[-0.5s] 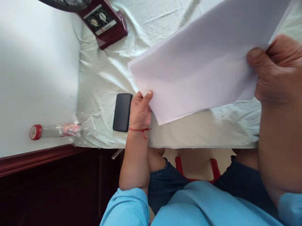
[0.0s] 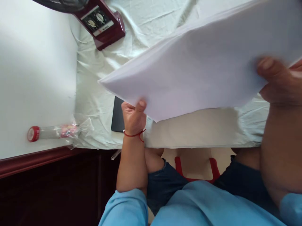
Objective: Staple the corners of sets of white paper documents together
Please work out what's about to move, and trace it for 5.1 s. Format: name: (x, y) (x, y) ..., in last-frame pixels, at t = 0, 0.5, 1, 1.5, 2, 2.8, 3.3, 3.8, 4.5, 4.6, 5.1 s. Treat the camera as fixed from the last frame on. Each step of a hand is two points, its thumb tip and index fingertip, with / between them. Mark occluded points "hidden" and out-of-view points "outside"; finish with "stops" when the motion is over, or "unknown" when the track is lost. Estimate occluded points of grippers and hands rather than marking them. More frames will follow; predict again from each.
stack of white papers: (198, 72) (208, 71) (198, 68) (216, 111) (221, 113) (226, 110) (226, 109) (210, 95) (195, 74) (198, 77) (207, 62)
left hand: (141, 99)/(143, 97) (154, 102)/(147, 95) (156, 97)/(155, 93) (163, 94)/(160, 103) (167, 99)/(170, 101) (156, 96)/(162, 80) (159, 97)/(171, 86) (143, 85)/(154, 83) (155, 90)/(155, 94) (157, 90)/(158, 95) (164, 97)/(159, 101)
right hand: (256, 63)/(244, 51) (229, 84)/(228, 65) (232, 76)/(228, 66) (233, 82)/(235, 87) (239, 81)/(235, 83) (244, 78)/(245, 76) (243, 77)/(243, 78) (243, 65)/(244, 62) (234, 69)/(231, 64) (233, 71)/(228, 65) (243, 60)/(244, 50)

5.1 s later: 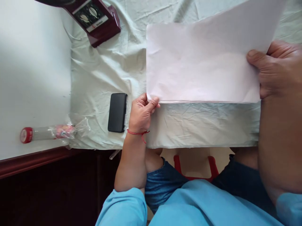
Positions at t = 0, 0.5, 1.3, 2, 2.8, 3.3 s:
stack of white papers: (205, 60) (203, 63) (203, 58) (200, 68) (191, 69) (191, 71)
left hand: (162, 96)/(156, 100) (153, 92)/(147, 100) (150, 91)/(153, 97) (125, 83)/(145, 95) (146, 89)/(142, 100) (144, 88)/(142, 97)
right hand: (243, 57)/(244, 46) (239, 59)/(241, 47) (239, 55)/(246, 45) (233, 61)/(237, 53) (226, 72)/(226, 65) unknown

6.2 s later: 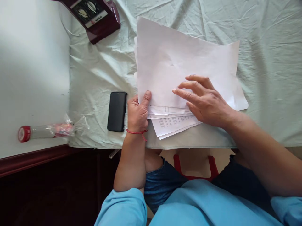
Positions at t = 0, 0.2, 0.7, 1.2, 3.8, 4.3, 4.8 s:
stack of white papers: (188, 75) (188, 75) (188, 75) (187, 76) hidden (205, 77) (175, 56)
right hand: (190, 101)/(172, 92) (185, 108)/(170, 92) (184, 108)/(172, 90) (181, 112)/(174, 80) unknown

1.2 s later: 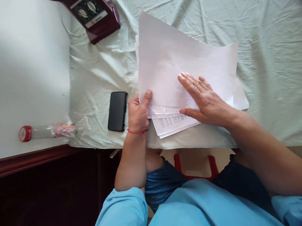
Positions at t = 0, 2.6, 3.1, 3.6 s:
stack of white papers: (188, 75) hidden (205, 77) (176, 56)

